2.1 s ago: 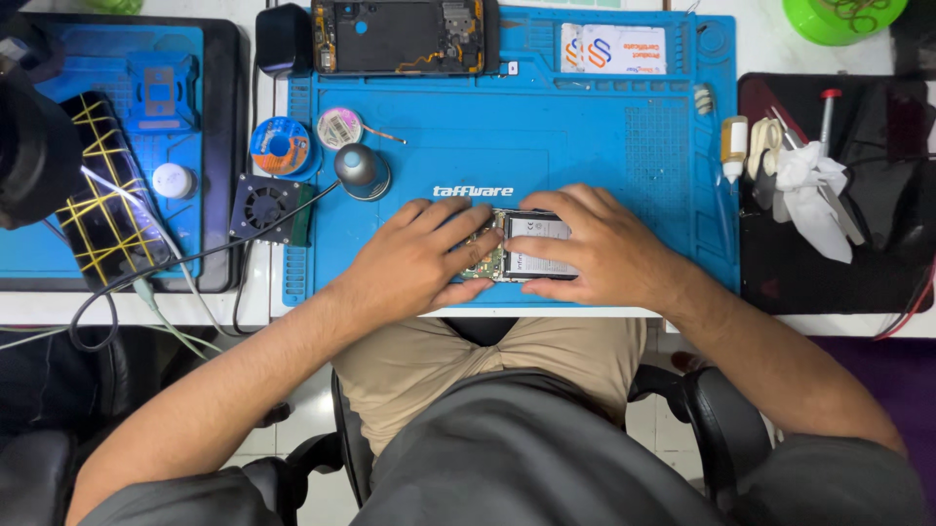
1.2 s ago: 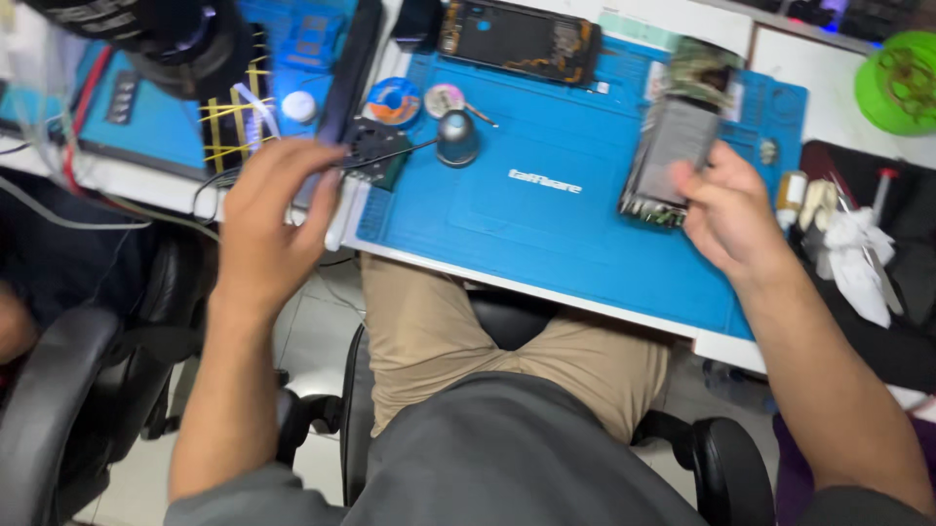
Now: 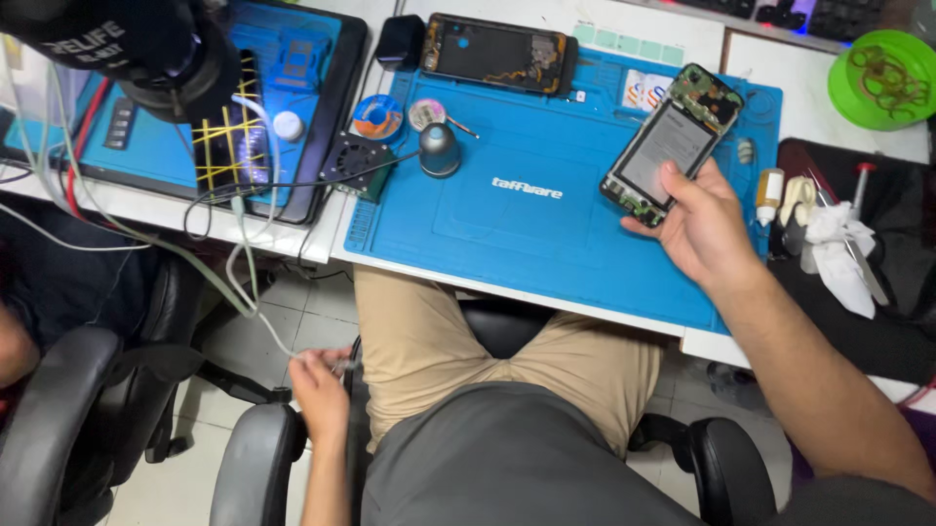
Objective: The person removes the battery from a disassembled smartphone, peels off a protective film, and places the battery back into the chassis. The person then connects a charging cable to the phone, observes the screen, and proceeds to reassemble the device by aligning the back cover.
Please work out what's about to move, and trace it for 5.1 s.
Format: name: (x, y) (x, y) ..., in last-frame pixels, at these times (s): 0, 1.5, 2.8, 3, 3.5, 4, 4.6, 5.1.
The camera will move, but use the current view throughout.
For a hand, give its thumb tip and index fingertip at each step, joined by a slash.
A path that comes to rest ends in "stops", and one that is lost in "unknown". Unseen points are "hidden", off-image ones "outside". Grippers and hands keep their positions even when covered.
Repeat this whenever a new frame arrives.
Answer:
opened smartphone with cracked screen: (673, 145) (712, 144) (691, 144) (678, 139) (634, 142) (580, 160) (640, 151) (635, 124)
white charging cable: (234, 270) (389, 187) (367, 204) (361, 206) (378, 199) (379, 204) (388, 214) (388, 214)
left hand: (311, 351)/(322, 348) (598, 218)/(608, 219) (586, 224)/(589, 232) (584, 223)/(587, 218) (577, 238)/(583, 217) (584, 253)/(574, 206) (599, 129)/(617, 68) (598, 64)/(689, 95)
right hand: (669, 169)/(668, 149) (643, 200)/(699, 151) (613, 207)/(684, 148) (606, 216)/(666, 149) (619, 210)/(626, 149) (585, 230)/(596, 175) (632, 211)/(617, 170) (624, 184)/(610, 154)

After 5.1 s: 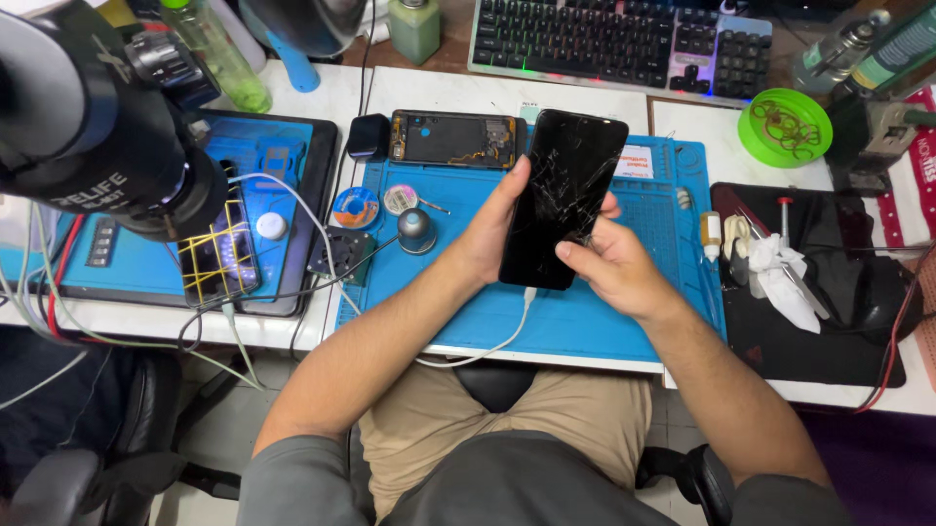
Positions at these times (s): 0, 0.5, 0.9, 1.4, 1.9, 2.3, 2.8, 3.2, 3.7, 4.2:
opened smartphone with cracked screen: (563, 199) (552, 188) (549, 184) (552, 182) (549, 187) (547, 189) (527, 214) (540, 236) (540, 248) (529, 253)
left hand: (520, 155)/(603, 173) (502, 151)/(584, 159) (501, 149)/(583, 157) (504, 146)/(588, 157) (496, 147)/(582, 153) (498, 148)/(581, 156) (471, 171)/(548, 168) (494, 202)/(569, 213) (497, 217)/(564, 218) (480, 222)/(554, 221)
right hand: (565, 250)/(549, 224) (545, 256)/(538, 217) (541, 252)/(534, 219) (540, 252)/(535, 216) (544, 259)/(539, 221) (549, 259)/(541, 224) (550, 266)/(529, 234) (548, 297)/(537, 263) (542, 310)/(541, 272) (541, 319)/(538, 275)

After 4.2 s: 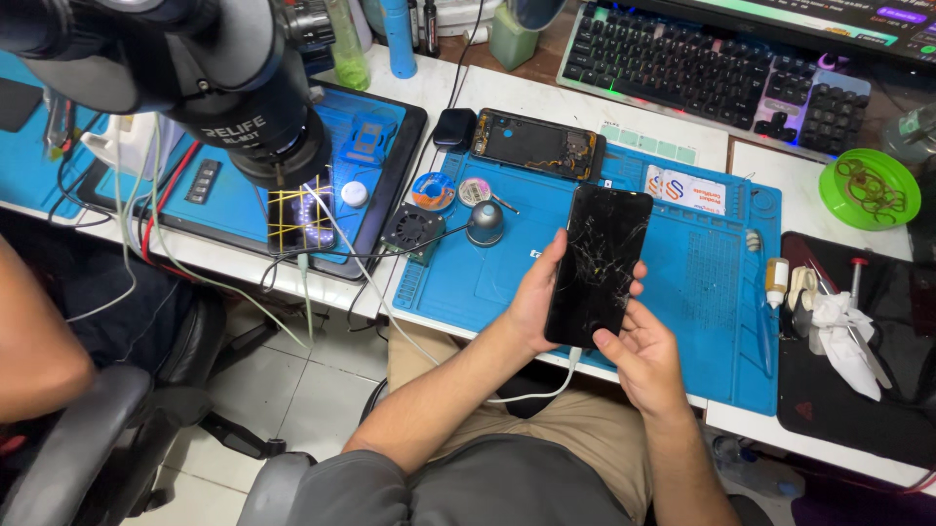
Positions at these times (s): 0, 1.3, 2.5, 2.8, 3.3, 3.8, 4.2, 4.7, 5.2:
opened smartphone with cracked screen: (598, 267) (606, 274) (612, 268) stops
small silver dome lamp: (484, 224) (484, 224) (166, 178) hidden hidden hidden hidden hidden hidden
black stereo microscope: (227, 88) (227, 88) (227, 88) (227, 88) (226, 99) (248, 110) stops
small square cooling fan: (412, 232) (412, 232) (412, 232) (412, 232) (412, 232) (412, 232) (437, 226) (451, 66) (458, 92)
left hand: (557, 229)/(630, 240) (579, 233)/(631, 249) (191, 183)/(155, 155) (215, 155)/(191, 119) (296, 117)/(135, 116) (196, 156)/(103, 142) (449, 243)/(429, 186) (442, 89)/(433, 39) (486, 141)/(479, 100)
right hand: (597, 333)/(600, 291) (598, 329)/(598, 291) (606, 322)/(605, 286) (605, 321)/(603, 286) (608, 320)/(608, 283) stops

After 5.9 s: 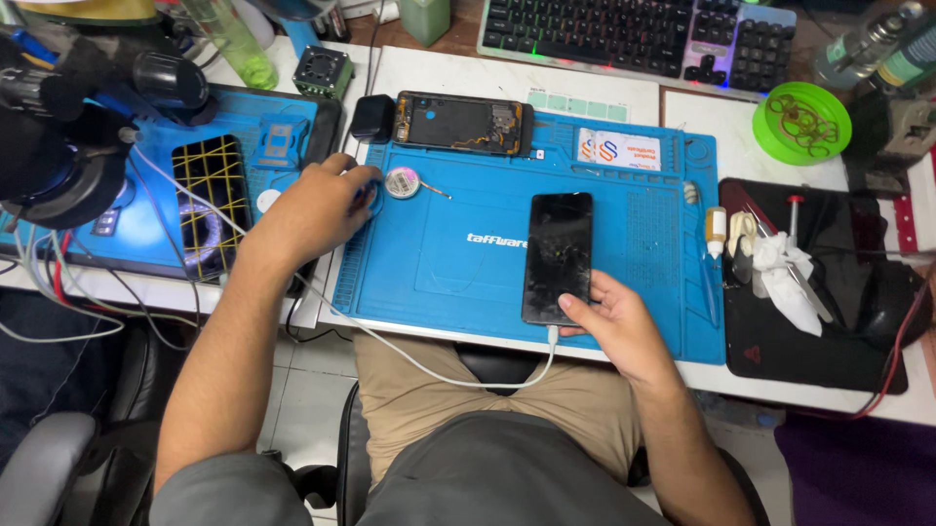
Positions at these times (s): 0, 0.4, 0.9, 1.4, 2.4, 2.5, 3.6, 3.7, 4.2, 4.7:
blue solder wire spool: (366, 194) (371, 187) (484, 230) (533, 330) (542, 317) (539, 295) (411, 64) stops
small white desoldering wick reel: (401, 181) (401, 181) (401, 181) (401, 181) (401, 181) (401, 181) (421, 181) (422, 171) (397, 12) (398, 26)
left hand: (370, 212)/(382, 176) (385, 212)/(381, 163) (490, 272)/(494, 235) (526, 365)/(552, 328) (542, 348)/(557, 299) (527, 305)/(538, 266) (428, 205)/(430, 166) (423, 185)/(422, 155) (401, 30)/(401, 25) (428, 53)/(430, 36)
right hand: (567, 300)/(560, 275) (559, 309)/(588, 255) (533, 283)/(529, 236) (573, 297)/(570, 292) (565, 344)/(561, 331) (570, 337)/(566, 319) (610, 267)/(613, 250) (614, 266)/(618, 251) (625, 266)/(629, 251) (627, 269)/(632, 252)

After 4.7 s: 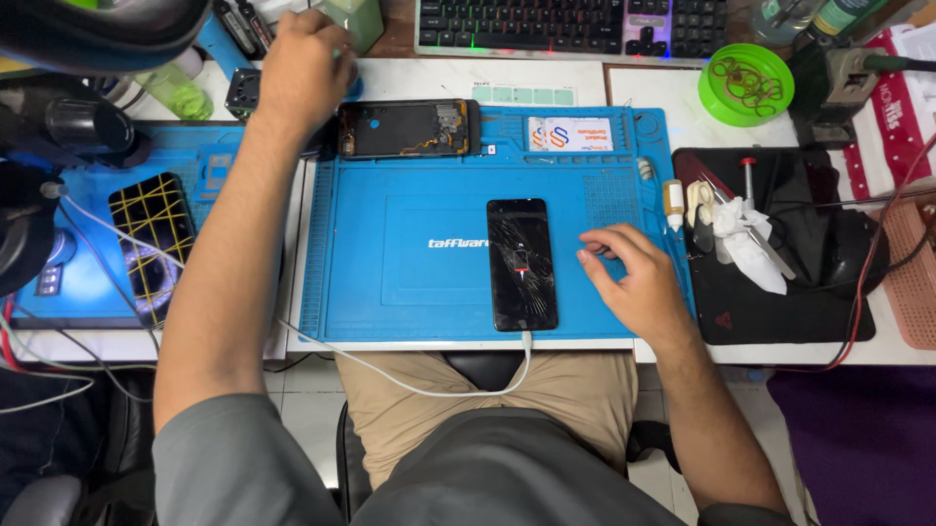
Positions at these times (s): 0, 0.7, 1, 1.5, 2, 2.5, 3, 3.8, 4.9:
opened smartphone with cracked screen: (522, 264) (522, 264) (522, 264) (522, 264) (522, 264) (522, 264) (522, 264) (522, 263) (523, 199)
small white desoldering wick reel: (318, 38) (321, 59) stops
black phone back cover: (405, 129) (424, 119) (422, 116) (399, 120) stops
small amber bottle with white nozzle: (673, 202) (690, 194) (712, 189) (674, 182) (674, 182) (662, 191) hidden hidden hidden
crumpled white tissue: (746, 238) (746, 238) (746, 232) (746, 221) (791, 186) (749, 188) (706, 191) (729, 198) (729, 198)
blue toothbrush: (681, 260) (681, 260) (681, 260) (681, 260) (681, 260) (681, 260) (732, 298) (717, 255) (717, 255)
left hand: (352, 62)/(351, 44) (439, 155)/(444, 83) (445, 127)/(440, 61) (423, 195)/(422, 149) (405, 266)/(408, 241) (400, 270)/(409, 245) (402, 271)/(407, 246) (502, 304)/(468, 245) (516, 174)/(534, 142)
right hand: (583, 256)/(585, 238) (680, 233)/(683, 211) (709, 223)/(718, 184) (731, 250)/(736, 245) (809, 198)/(826, 193) (652, 214)/(663, 203) (686, 215)/(683, 195) (545, 302)/(579, 236) (576, 214)/(568, 206)

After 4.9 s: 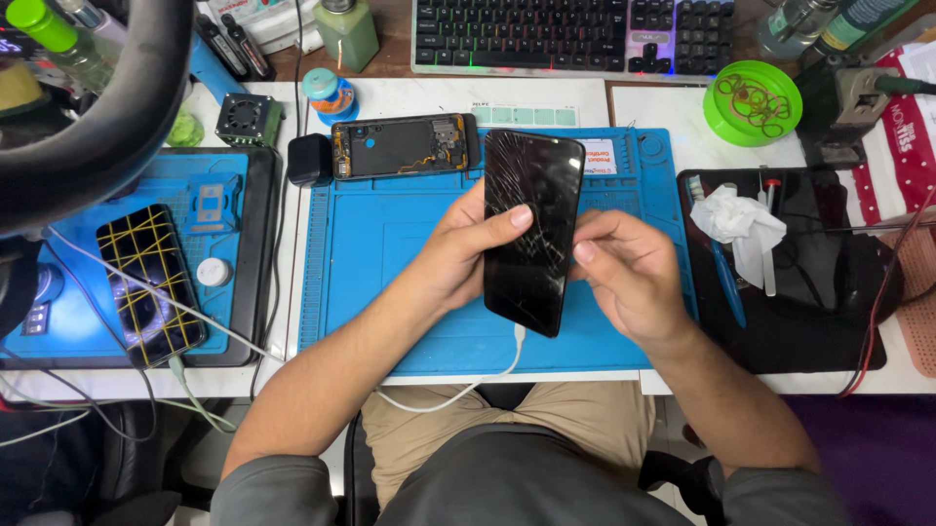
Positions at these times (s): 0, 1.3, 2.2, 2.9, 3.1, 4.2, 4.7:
opened smartphone with cracked screen: (529, 231) (527, 215) (538, 215) (539, 221) (543, 215) (526, 263) (525, 260)
left hand: (524, 213)/(541, 178) (525, 198)/(533, 172) (493, 180)/(541, 176) (536, 224)/(540, 185) (538, 223)/(536, 172) (505, 290)/(520, 255) (508, 290)/(518, 250)
right hand: (585, 249)/(577, 241) (563, 243)/(563, 210) (572, 242)/(569, 212) (554, 265)/(555, 226) (562, 255)/(570, 223) (564, 286)/(557, 251) (552, 296)/(541, 257)

